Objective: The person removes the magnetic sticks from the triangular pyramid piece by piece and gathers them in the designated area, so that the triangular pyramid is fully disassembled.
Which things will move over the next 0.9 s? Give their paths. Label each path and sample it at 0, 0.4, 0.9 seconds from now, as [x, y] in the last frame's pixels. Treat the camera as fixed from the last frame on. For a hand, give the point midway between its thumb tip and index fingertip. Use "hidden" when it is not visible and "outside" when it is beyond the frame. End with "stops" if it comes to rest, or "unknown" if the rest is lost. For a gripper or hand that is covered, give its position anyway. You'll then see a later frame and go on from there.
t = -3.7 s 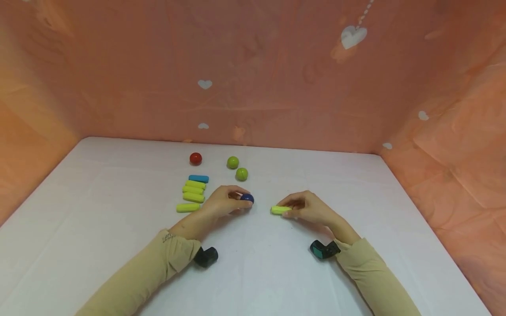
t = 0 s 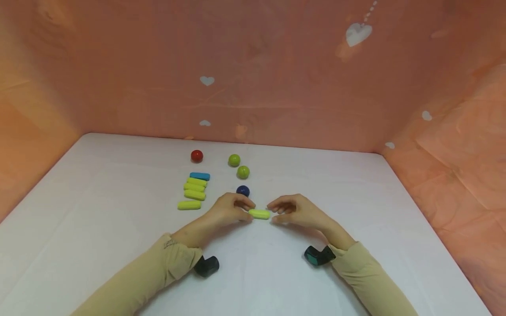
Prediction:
yellow-green magnetic stick: [259, 214] [258, 214] [240, 215]
left hand: [250, 214] [252, 214] [233, 217]

